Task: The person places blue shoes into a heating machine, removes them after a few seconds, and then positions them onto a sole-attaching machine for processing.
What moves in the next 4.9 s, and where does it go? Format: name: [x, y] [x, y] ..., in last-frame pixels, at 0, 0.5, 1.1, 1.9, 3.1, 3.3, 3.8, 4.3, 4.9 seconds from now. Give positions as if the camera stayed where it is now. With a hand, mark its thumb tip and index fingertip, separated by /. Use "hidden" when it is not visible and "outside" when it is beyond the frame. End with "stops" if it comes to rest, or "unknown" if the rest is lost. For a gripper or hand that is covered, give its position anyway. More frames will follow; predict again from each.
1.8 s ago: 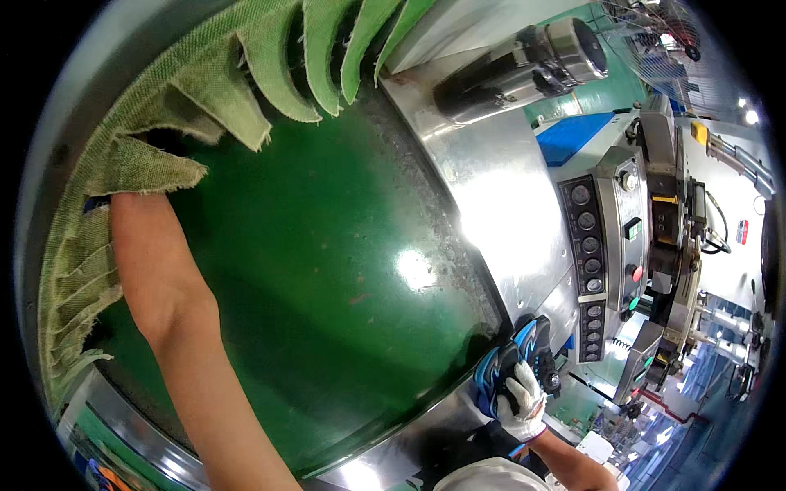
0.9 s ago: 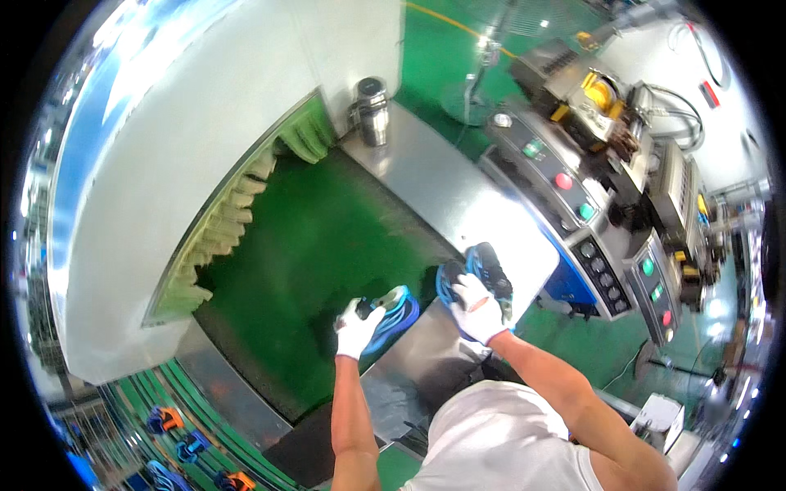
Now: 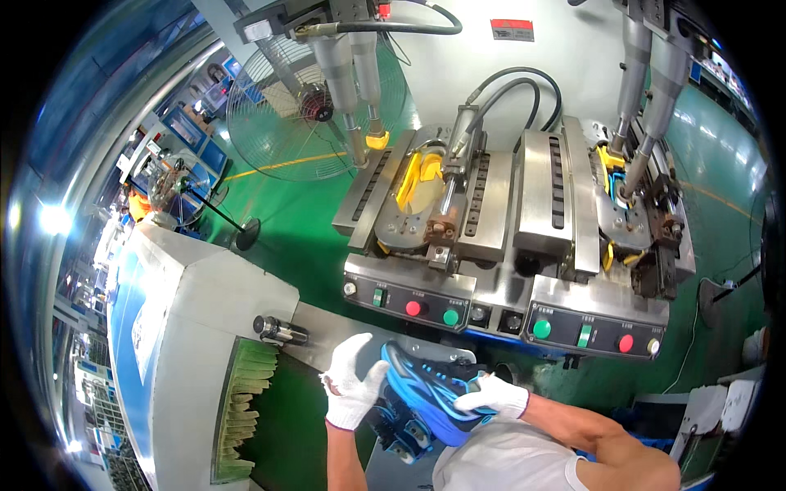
blue and black sneaker: [432, 392] [418, 205] [434, 190] [402, 205] hidden hidden hidden [403, 187] [403, 187]
blue and black sneaker: hidden hidden hidden hidden hidden hidden [305, 467] [357, 433] [586, 391]
left hand: [388, 366]/[367, 342] [398, 422]/[377, 425] [398, 431]/[384, 433] [395, 424]/[387, 425] [246, 432]/[242, 435] [245, 431]/[238, 431] [302, 462]/[298, 460] [404, 444]/[401, 435] [531, 343]/[530, 312]
right hand: [453, 406]/[446, 392] [425, 208]/[427, 203] [432, 183]/[438, 182] [403, 225]/[404, 198] [347, 440]/[336, 420] [347, 440]/[336, 421] [348, 466]/[347, 443] [389, 455]/[390, 433] [580, 414]/[580, 389]

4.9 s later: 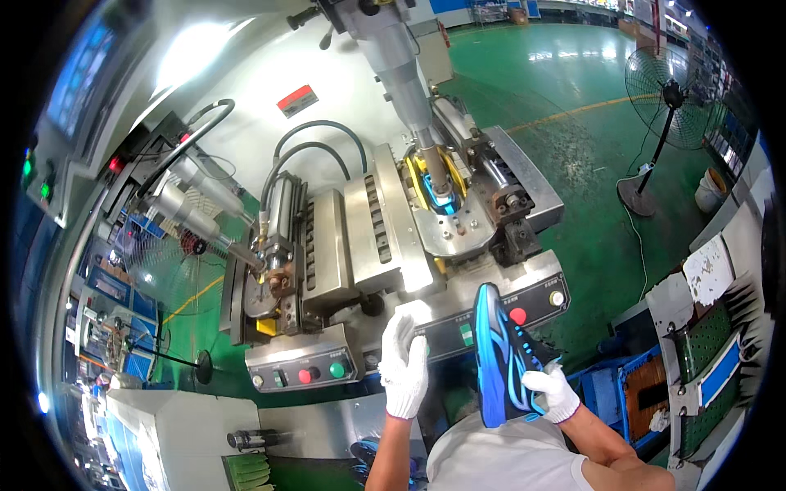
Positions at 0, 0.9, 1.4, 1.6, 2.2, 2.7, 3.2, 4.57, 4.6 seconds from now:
blue and black sneaker: [382, 452] [382, 452] [382, 452] [382, 452] [382, 452] [382, 452] [382, 452] [553, 399] [572, 399]
blue and black sneaker: [506, 356] [549, 300] [545, 327] [544, 293] [449, 202] [454, 200] [437, 197] stops
blue and black sneaker: [438, 193] [438, 193] [445, 197] [444, 185] [393, 421] [395, 432] [379, 431] [594, 425] [613, 428]
left hand: [418, 340]/[400, 313] [444, 209]/[423, 205] [442, 200]/[436, 204] [435, 211]/[430, 216] [402, 436]/[388, 433] [413, 436]/[392, 450] [416, 422]/[398, 434] [544, 427]/[543, 394] [559, 426]/[561, 392]
right hand: [522, 379]/[511, 355] [554, 334]/[553, 321] [547, 369]/[552, 355] [547, 328]/[553, 311] [446, 202]/[455, 195] [447, 197]/[458, 195] [441, 335]/[416, 317] [582, 429]/[596, 415] [596, 432]/[608, 418]

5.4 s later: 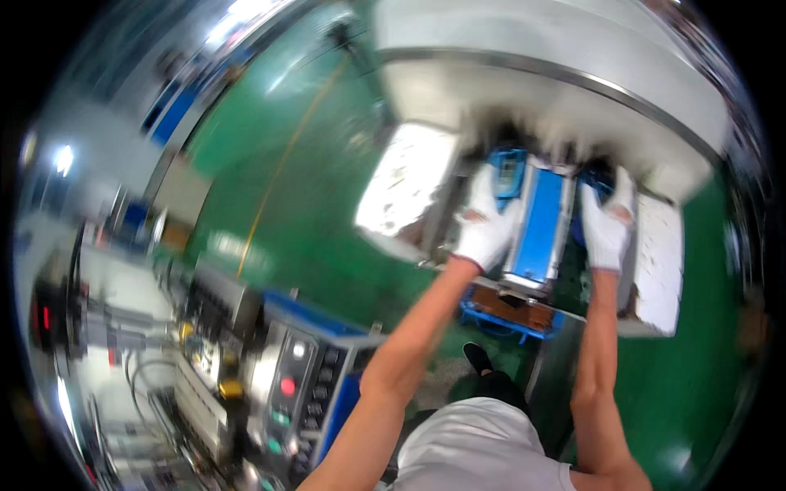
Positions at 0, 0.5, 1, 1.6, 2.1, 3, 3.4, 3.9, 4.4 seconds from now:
blue and black sneaker: outside outside [391, 488] outside outside outside stops
blue and black sneaker: [208, 424] [208, 424] [208, 424] [208, 424] [208, 424] [208, 424] [208, 424] [211, 420] outside
blue and black sneaker: hidden hidden hidden hidden outside outside [288, 450] [266, 416] [214, 425]
left hand: [516, 209]/[489, 173] outside outside outside outside outside [204, 432]/[196, 430] [203, 419]/[194, 422] outside
right hand: [592, 192]/[621, 173] [423, 391]/[415, 376] [374, 486]/[365, 472] outside outside outside [283, 449]/[286, 442] [264, 425]/[264, 408] [206, 426]/[205, 424]

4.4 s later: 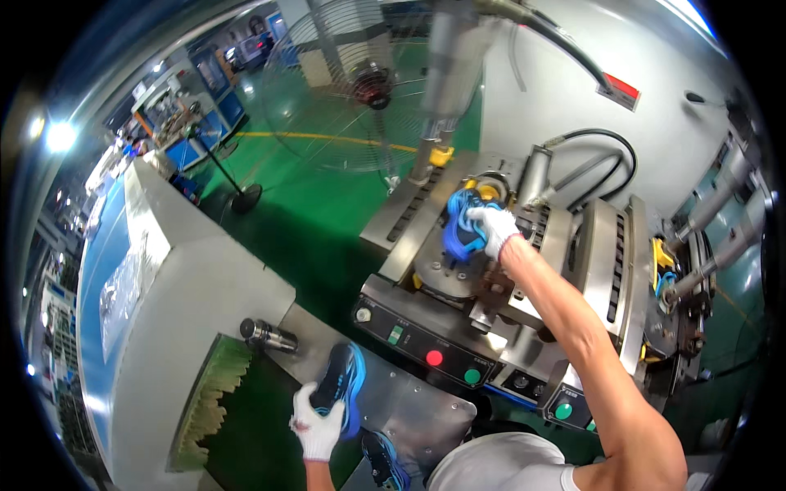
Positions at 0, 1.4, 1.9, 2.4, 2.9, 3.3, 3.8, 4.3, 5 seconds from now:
blue and black sneaker: [340, 387] [391, 454] [401, 439] [412, 441] [393, 439] [399, 451] stops
blue and black sneaker: [666, 287] [666, 287] [666, 287] [666, 287] [666, 287] [666, 287] [666, 287] [624, 308] [521, 433]
blue and black sneaker: [467, 223] [492, 216] stops
blue and black sneaker: hidden [196, 434] [221, 429] [241, 424] [307, 470] outside [644, 461] [649, 441] [635, 308]
left hand: [342, 406]/[316, 388] [354, 475]/[341, 463] [216, 428]/[213, 430] [231, 429]/[227, 428] [294, 459]/[292, 454] [493, 476]/[506, 469] [631, 343]/[628, 322] [620, 301]/[610, 285] [476, 442]/[469, 420]
right hand: [471, 215]/[471, 212] [458, 394]/[453, 358] [405, 457]/[410, 437] [405, 460]/[410, 443] [374, 474]/[381, 449] [472, 470]/[486, 451] [611, 470]/[609, 462] [620, 464]/[618, 458] [623, 299]/[626, 301]

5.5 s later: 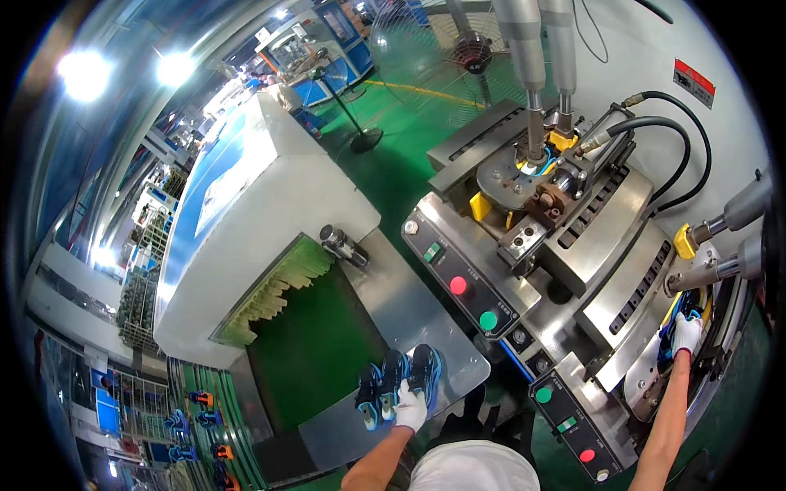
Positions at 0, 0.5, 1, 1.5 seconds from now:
blue and black sneaker: [393, 383] [393, 383] [405, 372] [427, 382]
blue and black sneaker: [424, 374] [427, 368] [437, 369] [443, 402]
blue and black sneaker: [685, 317] [672, 335] stops
left hand: [421, 394]/[402, 381] [433, 387]/[415, 372] [421, 394]/[403, 370] [414, 408]/[413, 380]
right hand: [681, 311]/[689, 313] [570, 370]/[601, 345] [432, 391]/[450, 383] [436, 415]/[440, 418]

